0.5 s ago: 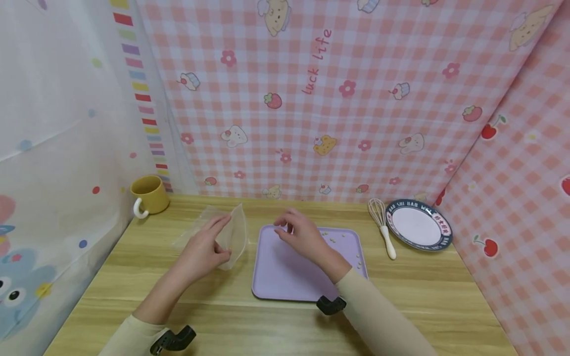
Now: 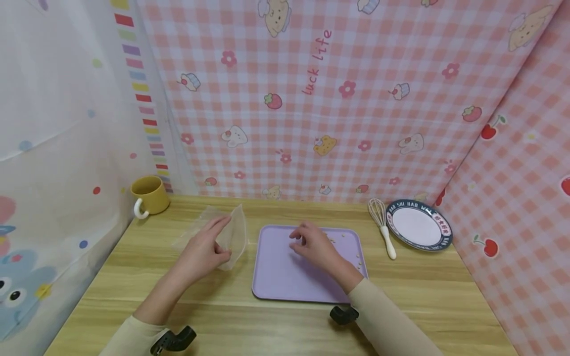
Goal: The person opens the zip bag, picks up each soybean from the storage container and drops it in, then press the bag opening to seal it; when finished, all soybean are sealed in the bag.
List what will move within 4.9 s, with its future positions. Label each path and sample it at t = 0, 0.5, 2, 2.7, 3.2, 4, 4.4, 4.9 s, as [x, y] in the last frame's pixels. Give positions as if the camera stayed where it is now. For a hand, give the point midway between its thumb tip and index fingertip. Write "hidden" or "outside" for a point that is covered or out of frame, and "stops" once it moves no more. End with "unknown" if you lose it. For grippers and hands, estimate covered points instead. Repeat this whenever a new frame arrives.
small yellow soybean: hidden [295, 247] [293, 245] [280, 238] [261, 233] [238, 228] [237, 227] hidden
right hand: [289, 240] [292, 245] [292, 242] [279, 236] [263, 231] [241, 227] stops

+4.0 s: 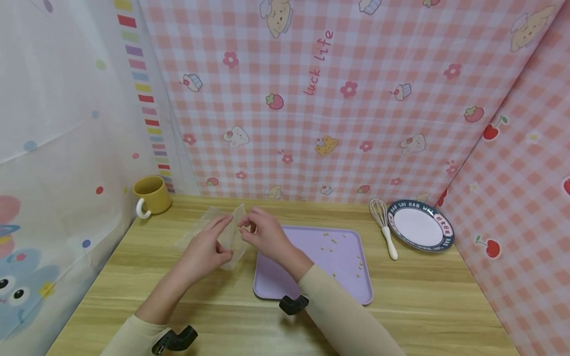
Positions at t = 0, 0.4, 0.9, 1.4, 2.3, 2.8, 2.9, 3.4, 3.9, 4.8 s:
small yellow soybean: [334, 275] [334, 275] [334, 275] [334, 275] [334, 275] [334, 275] [334, 275] [334, 272] [334, 274] [298, 252]
right hand: [242, 227] [240, 224] [243, 224] [259, 228] [317, 258] [330, 269] [332, 270] [331, 271] [332, 273] [298, 250]

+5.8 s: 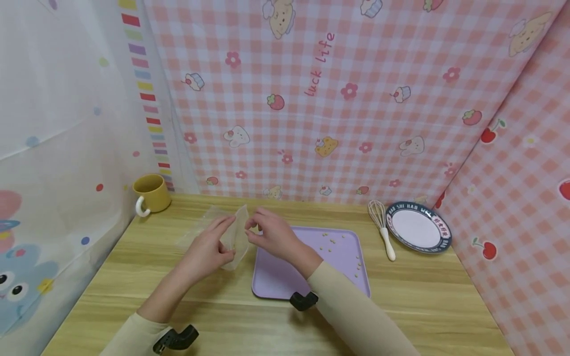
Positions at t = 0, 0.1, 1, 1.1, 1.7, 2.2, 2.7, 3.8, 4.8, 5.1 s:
small yellow soybean: [322, 249] [322, 249] [322, 249] [322, 249] hidden hidden hidden [321, 246] [314, 246] [307, 244]
right hand: [248, 229] [246, 226] [244, 221] [245, 221] [269, 222] [296, 234] [314, 243] [318, 245] [313, 243] [306, 241]

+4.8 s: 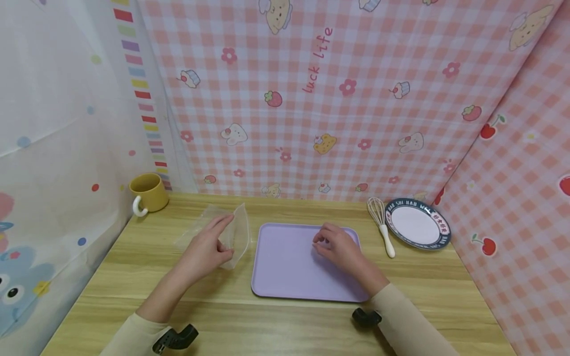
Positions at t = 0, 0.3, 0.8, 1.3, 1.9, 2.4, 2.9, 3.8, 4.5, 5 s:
small yellow soybean: [313, 244] [306, 242] [285, 235] [257, 231] [241, 226] [238, 221] hidden hidden hidden hidden
right hand: [312, 241] [305, 240] [285, 233] [259, 227] [243, 223] [241, 220] [244, 220] [281, 226] [313, 239] [327, 245]

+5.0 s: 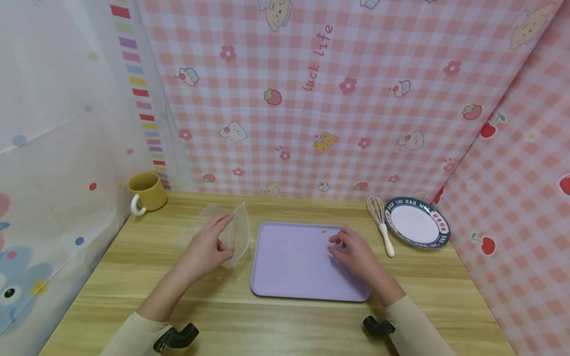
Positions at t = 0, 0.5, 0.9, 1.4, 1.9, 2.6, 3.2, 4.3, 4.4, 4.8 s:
small yellow soybean: [329, 248] [329, 248] [329, 248] [328, 249] [317, 245] [269, 231] [242, 225] hidden hidden hidden
right hand: [327, 244] [326, 245] [325, 245] [326, 248] [315, 243] [270, 229] [244, 223] [243, 219] [243, 218] [256, 221]

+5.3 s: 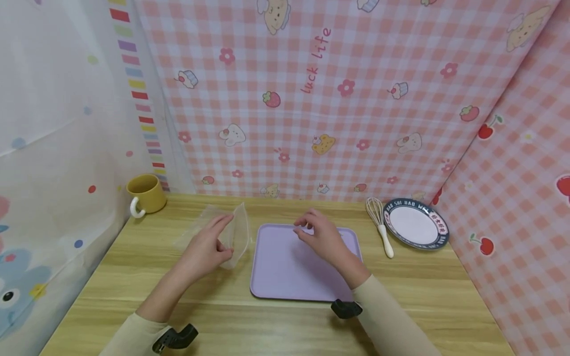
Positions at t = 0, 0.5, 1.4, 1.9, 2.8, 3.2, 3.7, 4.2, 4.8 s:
small yellow soybean: [341, 235] [341, 235] [341, 235] [341, 234] [337, 235] [317, 236] [287, 235] [258, 231] [241, 227]
right hand: [293, 226] [324, 228] [338, 232] [337, 232] [334, 234] [315, 232] [287, 232] [258, 227] [243, 225]

